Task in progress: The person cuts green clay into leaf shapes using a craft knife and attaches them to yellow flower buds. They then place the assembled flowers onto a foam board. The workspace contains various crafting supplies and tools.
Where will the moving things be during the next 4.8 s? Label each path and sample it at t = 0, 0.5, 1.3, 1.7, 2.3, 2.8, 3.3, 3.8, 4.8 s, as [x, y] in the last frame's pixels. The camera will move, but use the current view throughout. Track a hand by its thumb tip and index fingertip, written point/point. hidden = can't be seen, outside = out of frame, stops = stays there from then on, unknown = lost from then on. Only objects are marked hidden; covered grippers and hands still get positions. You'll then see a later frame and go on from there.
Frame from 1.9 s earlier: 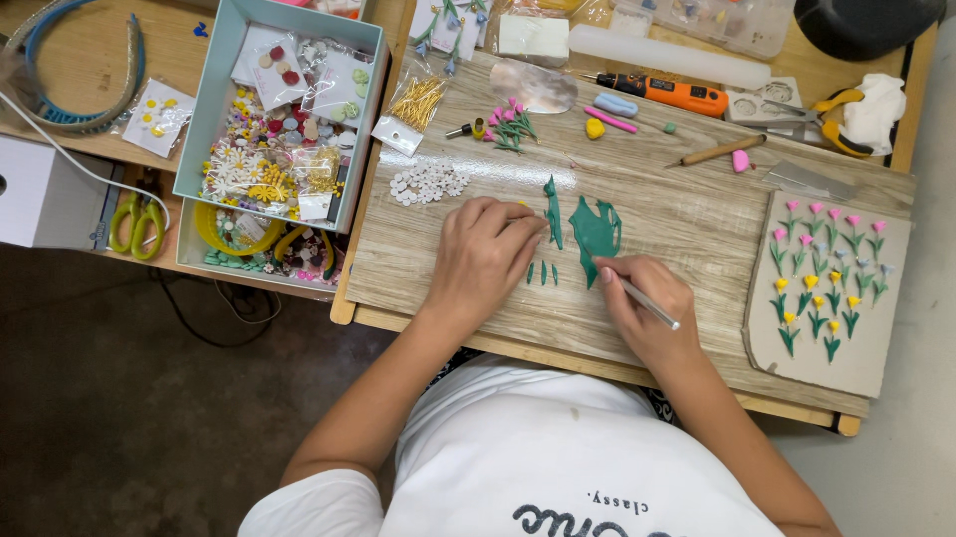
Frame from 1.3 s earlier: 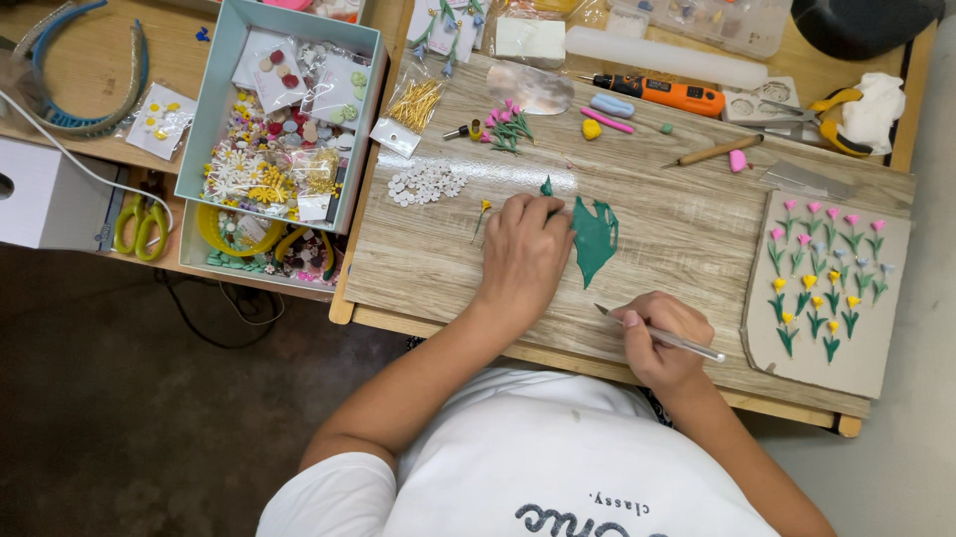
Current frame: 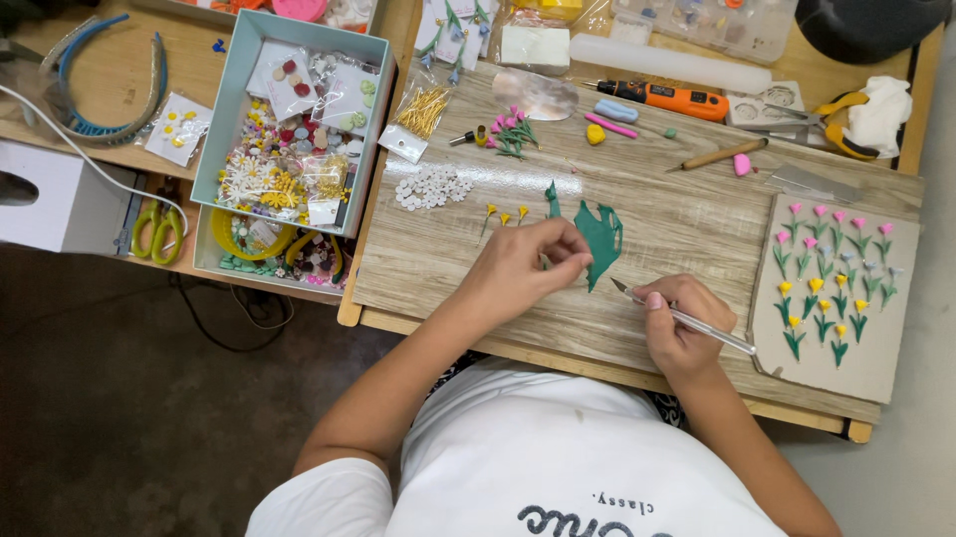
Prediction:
silver craft knife: [686, 318] [684, 316] [647, 251] [636, 250] [632, 257] [634, 260] [634, 266] [652, 273] [670, 279]
thin green clay strip: [580, 239] [570, 245] [548, 218] hidden hidden hidden hidden hidden hidden
left hand: [584, 262]/[585, 255] [574, 223]/[575, 217] [539, 193]/[554, 176] [532, 222]/[538, 210] [527, 221]/[533, 212] [528, 224]/[534, 217] [529, 225]/[537, 217] [551, 226]/[552, 215] [578, 242]/[574, 224]
right hand: [651, 291]/[640, 302] [653, 290]/[640, 299] [610, 233]/[606, 229] [601, 232]/[597, 228] [599, 239]/[597, 238] [599, 241]/[604, 249] [598, 247]/[607, 258] [613, 251]/[613, 260] [635, 251]/[632, 263]

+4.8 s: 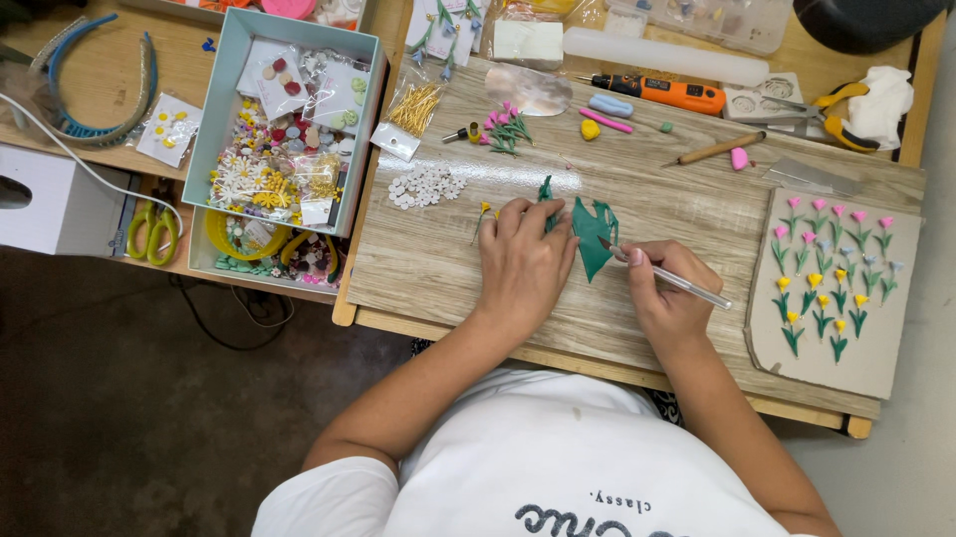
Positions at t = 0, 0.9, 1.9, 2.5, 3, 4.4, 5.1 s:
silver craft knife: [668, 276] [664, 275] [598, 306] [588, 306] [618, 295] [640, 294] [634, 286]
left hand: [574, 239]/[571, 220] [582, 249]/[577, 226] [553, 233]/[554, 214] [552, 237]/[555, 219] [571, 245]/[575, 226] [526, 227]/[522, 224] [493, 291]/[487, 286]
right hand: [632, 247]/[629, 259] [627, 247]/[625, 255] [580, 273]/[588, 277] [574, 280]/[580, 281] [608, 262]/[614, 274] [621, 258]/[631, 268] [611, 253]/[618, 246]

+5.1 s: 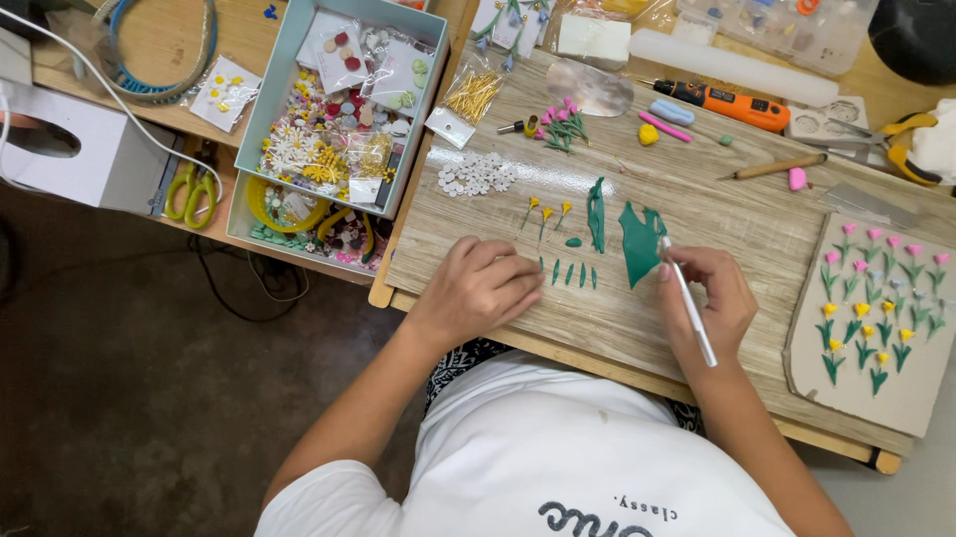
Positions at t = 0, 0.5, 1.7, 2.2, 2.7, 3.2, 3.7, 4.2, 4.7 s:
silver craft knife: [686, 298] [713, 259] [691, 275] [688, 282] [691, 290] [707, 288] [698, 291] [732, 292] [748, 298]
left hand: [544, 289]/[536, 283] [551, 217]/[558, 206] [550, 215]/[557, 211] [551, 214]/[557, 212] [550, 216]/[556, 212] [551, 216]/[557, 212] [551, 216]/[557, 212] [618, 270]/[622, 250] [637, 250]/[630, 245]
right hand: [665, 263]/[673, 256] [664, 251]/[657, 241] [650, 264]/[652, 257] [646, 268]/[651, 264] [646, 273]/[650, 275] [652, 271]/[653, 285] [644, 269]/[647, 274] [690, 265]/[686, 262] [708, 271]/[701, 265]

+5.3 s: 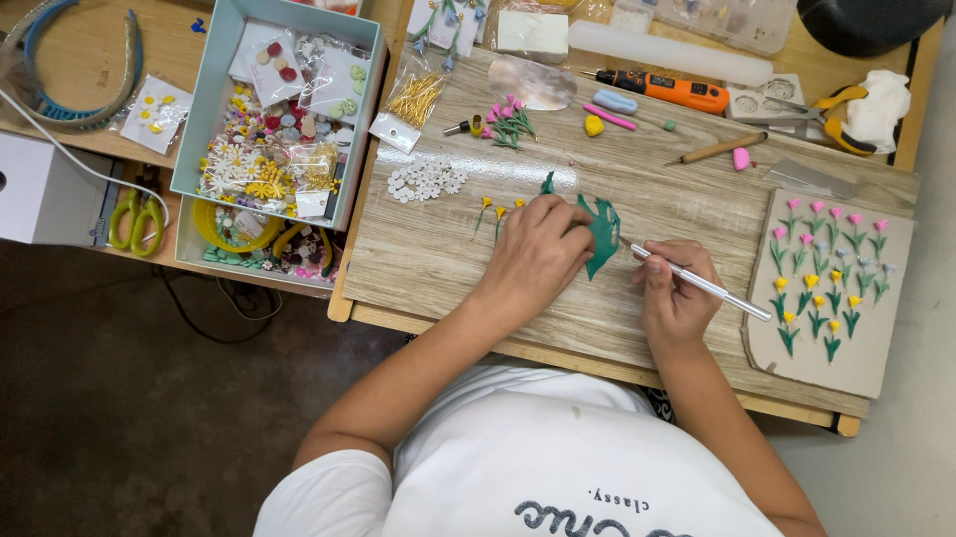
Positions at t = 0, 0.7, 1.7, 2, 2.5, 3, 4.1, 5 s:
silver craft knife: [695, 279] [695, 280] [678, 279] [665, 266] [665, 288] [658, 290] [645, 317] [651, 320]
left hand: [591, 252]/[583, 248] [581, 231]/[573, 227] [485, 296]/[474, 289] [492, 281]/[488, 275] [520, 231]/[521, 227] [517, 223]/[518, 223] [518, 224]/[519, 225] [541, 242]/[537, 240]
right hand: [655, 256]/[650, 251] [654, 257]/[650, 251] [634, 257]/[634, 253] [625, 244]/[630, 236] [612, 275]/[617, 271] [610, 275]/[614, 272] [609, 290]/[613, 300] [610, 292]/[615, 298]

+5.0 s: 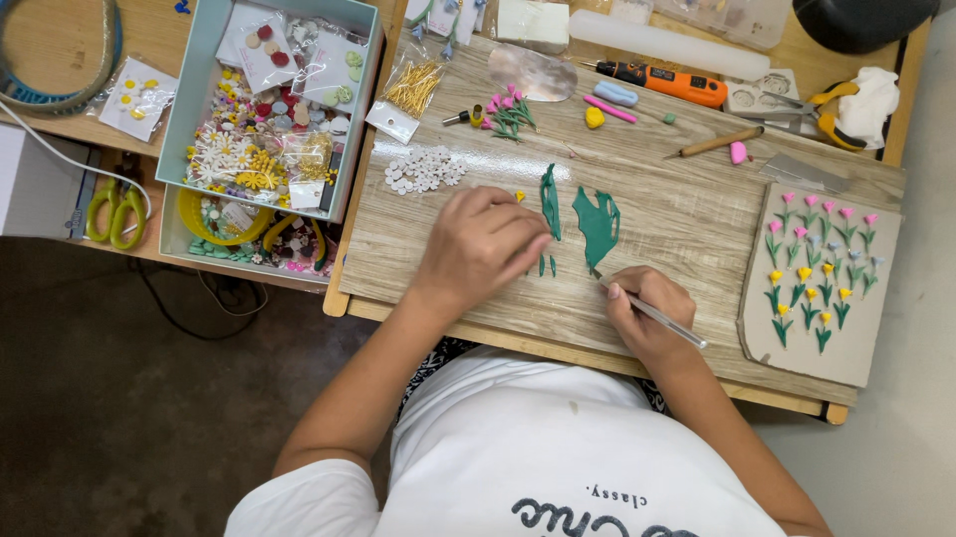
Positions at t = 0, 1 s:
silver craft knife: [653, 313] [679, 304]
left hand: [545, 235]/[541, 232] [593, 252]/[588, 246]
right hand: [613, 285]/[617, 292] [643, 276]/[643, 279]

